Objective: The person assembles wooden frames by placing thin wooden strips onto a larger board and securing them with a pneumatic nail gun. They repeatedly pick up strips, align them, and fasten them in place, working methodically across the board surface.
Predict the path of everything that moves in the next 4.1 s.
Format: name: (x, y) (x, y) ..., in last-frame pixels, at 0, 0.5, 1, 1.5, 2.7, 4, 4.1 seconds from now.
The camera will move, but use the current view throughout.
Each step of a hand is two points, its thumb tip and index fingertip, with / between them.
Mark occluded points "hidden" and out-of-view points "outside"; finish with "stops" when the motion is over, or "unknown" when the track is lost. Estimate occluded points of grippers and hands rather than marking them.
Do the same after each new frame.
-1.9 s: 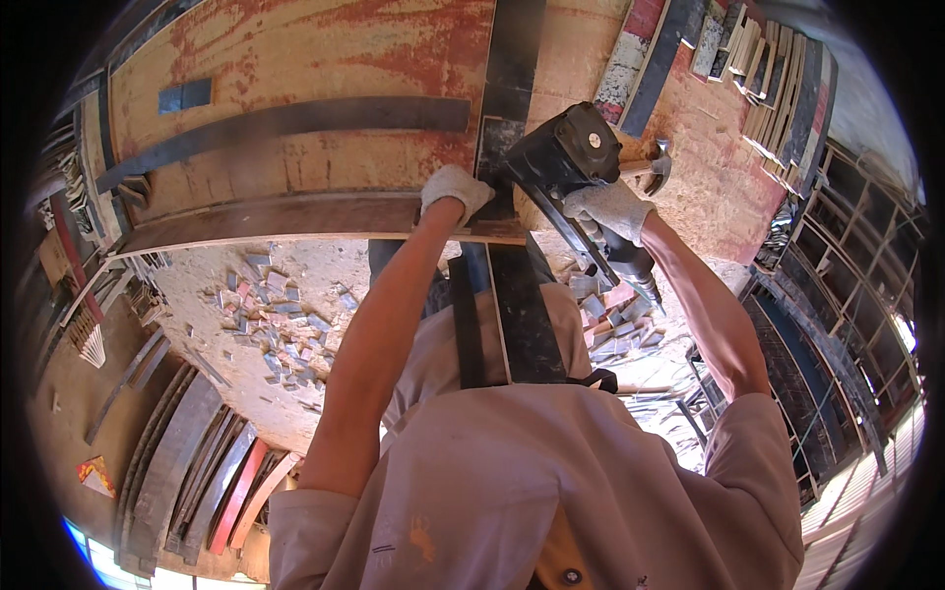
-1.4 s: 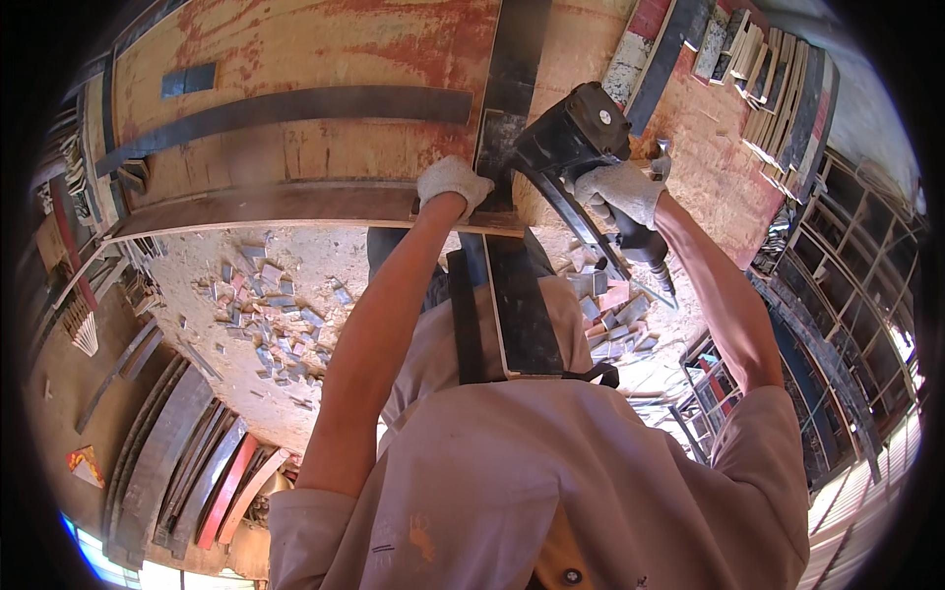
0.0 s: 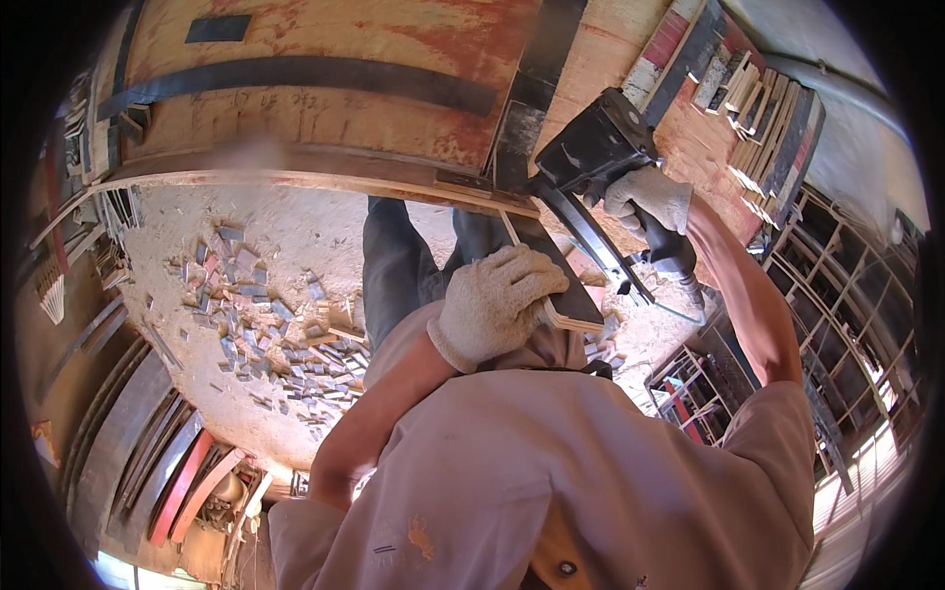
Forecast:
black pneumatic nail gun: (602, 165) (623, 210) (451, 316) (191, 174) (215, 19) stops
short black plywood strip: (217, 28) (217, 28) (217, 28) (217, 28) (244, 24) (166, 31) (166, 31)
left hand: (532, 297)/(560, 283) (508, 281)/(527, 233) (193, 170)/(181, 146) (200, 169)/(190, 156) (170, 1)/(155, 2) stops
right hand: (611, 206)/(634, 206) (628, 232)/(626, 233) (483, 330)/(488, 339) (313, 220)/(324, 227) (253, 22)/(281, 33) unknown

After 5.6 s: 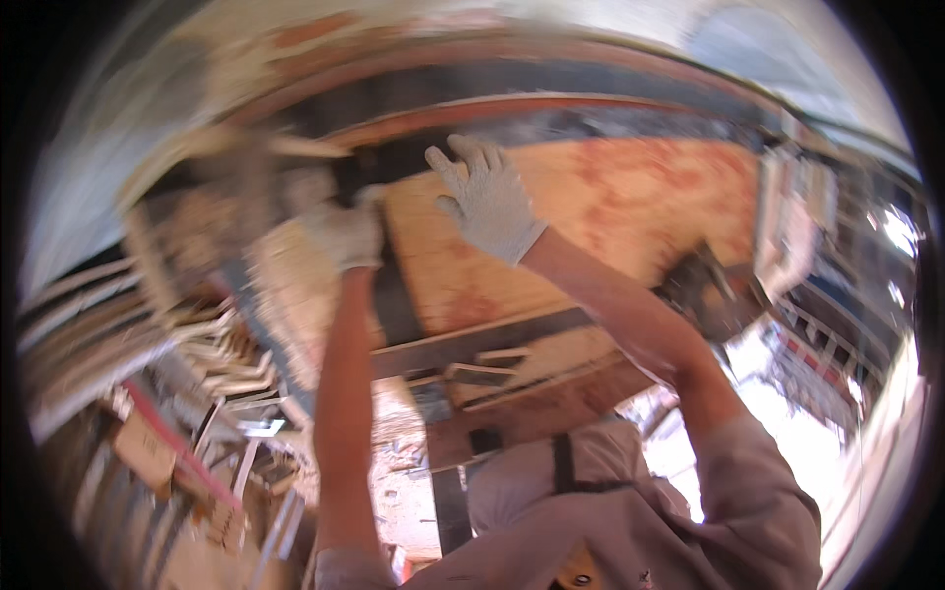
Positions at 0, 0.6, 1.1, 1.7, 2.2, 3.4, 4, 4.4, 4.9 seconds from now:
black pneumatic nail gun: (709, 292) (684, 275) (495, 197) (410, 188) (430, 179) (568, 192) (573, 189) (553, 168) (603, 241)
left hand: (376, 190)/(316, 175) (376, 186)/(306, 178) (387, 182)/(320, 170) (380, 190)/(333, 183) (385, 187)/(329, 183) (385, 190)/(322, 189) (385, 190)/(322, 186) (384, 188)/(317, 183) (367, 183)/(298, 182)
right hand: (461, 195)/(444, 153) (685, 296)/(695, 286) (491, 234)/(512, 247) (425, 225)/(447, 236) (444, 225)/(464, 231) (559, 228)/(573, 237) (559, 227)/(572, 238) (539, 209)/(537, 204) (595, 283)/(592, 291)

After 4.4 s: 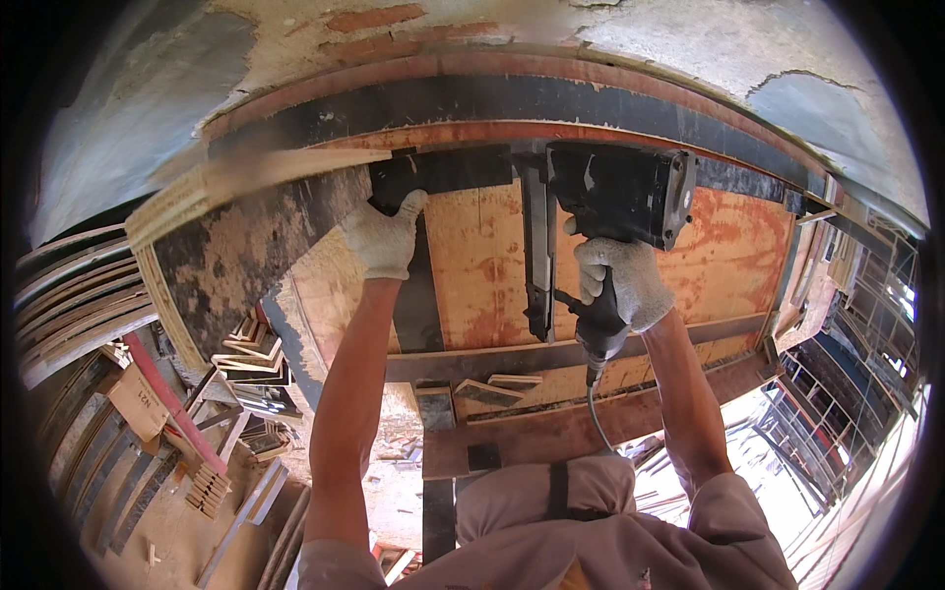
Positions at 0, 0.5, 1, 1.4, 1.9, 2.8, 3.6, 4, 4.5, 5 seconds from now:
black pneumatic nail gun: (608, 214) (637, 280) (636, 323) (636, 327) (640, 330) (464, 304) (455, 290) (465, 290) (448, 269) (450, 261)
small dark plywood block: (487, 394) (487, 394) (495, 393) (460, 322) (389, 173) (396, 173) (396, 171) (390, 173) (374, 237) (374, 237)
left hand: (427, 193)/(359, 173) (411, 184)/(338, 170) (476, 389)/(494, 373) (471, 332)/(435, 306) (424, 181)/(375, 190) (394, 187)/(357, 142) (396, 185)/(361, 151) (398, 185)/(359, 149) (291, 165)/(236, 115) (287, 146)/(245, 117)
right hand: (583, 248)/(581, 243) (620, 327)/(615, 334) (631, 358)/(632, 356) (628, 361)/(630, 362) (631, 362)/(634, 360) (484, 313)/(482, 281) (482, 300)/(477, 265) (490, 300)/(490, 262) (483, 283)/(463, 226) (482, 271)/(466, 221)

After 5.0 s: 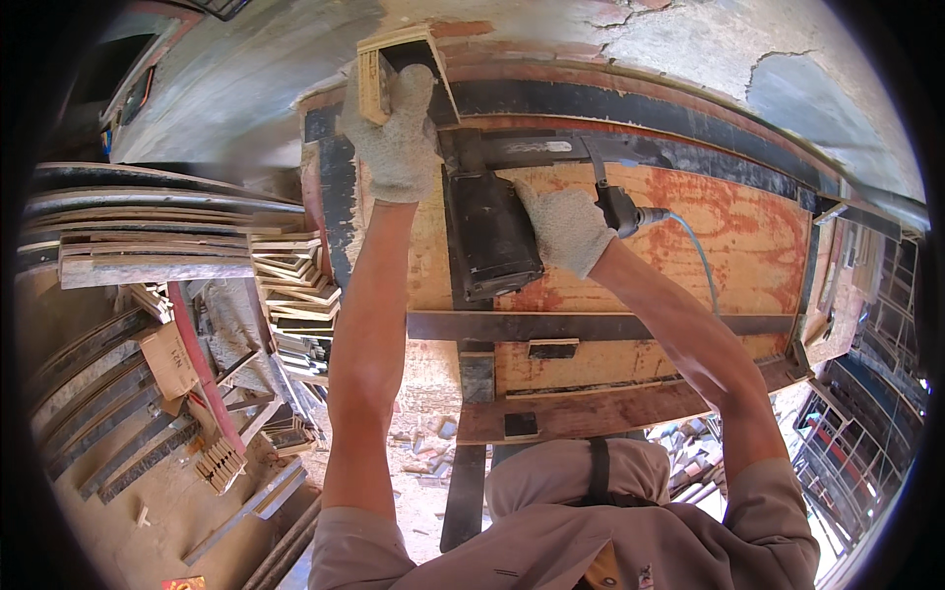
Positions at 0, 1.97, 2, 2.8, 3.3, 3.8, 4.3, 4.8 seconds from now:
black pneumatic nail gun: (505, 218) (576, 347) (566, 350) (517, 351) (517, 345) (497, 375) (501, 376) (671, 396)
small dark plywood block: (552, 350) (478, 381) (478, 381) (476, 401) (474, 410) stops
left hand: (418, 76)/(381, 63) (474, 387)/(467, 382) (475, 386)/(467, 381) (477, 392)/(463, 384) (458, 395)/(450, 389) (420, 526)/(462, 511) (417, 523)/(460, 510) (396, 495)/(439, 492)
right hand: (531, 229)/(520, 186) (576, 383)/(583, 377) (571, 384)/(581, 381) (541, 378)/(550, 380) (546, 372)/(554, 377) (533, 402)/(527, 401) (537, 405)/(529, 402) (669, 441)/(664, 443)

